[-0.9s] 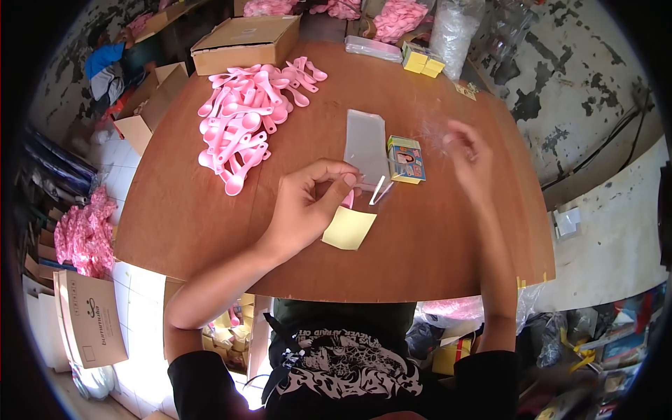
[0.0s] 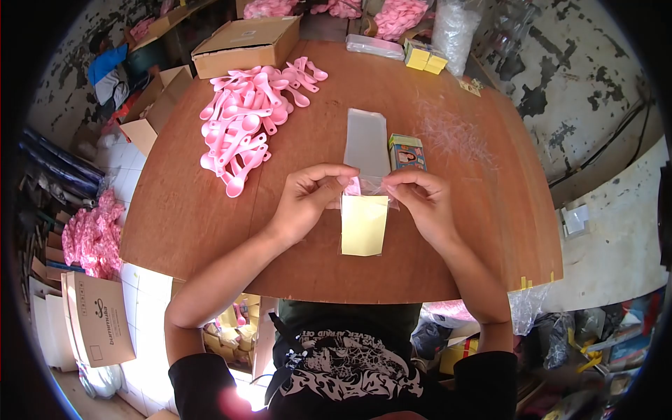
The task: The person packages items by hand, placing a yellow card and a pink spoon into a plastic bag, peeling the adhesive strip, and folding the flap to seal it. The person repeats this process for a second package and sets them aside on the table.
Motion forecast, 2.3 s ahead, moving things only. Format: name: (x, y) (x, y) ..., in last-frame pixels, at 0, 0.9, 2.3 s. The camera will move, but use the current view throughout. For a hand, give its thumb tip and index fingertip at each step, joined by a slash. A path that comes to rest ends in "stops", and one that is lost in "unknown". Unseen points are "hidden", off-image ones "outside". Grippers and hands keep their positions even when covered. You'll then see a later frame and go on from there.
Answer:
clear bag packed with yellow card and pink spoon: (363, 218) (339, 232) hidden
left hand: (343, 176)/(356, 171) (334, 231)/(339, 202) (335, 190)/(348, 175)
right hand: (391, 182)/(385, 177) (382, 197)/(386, 179) (372, 165)/(371, 164)

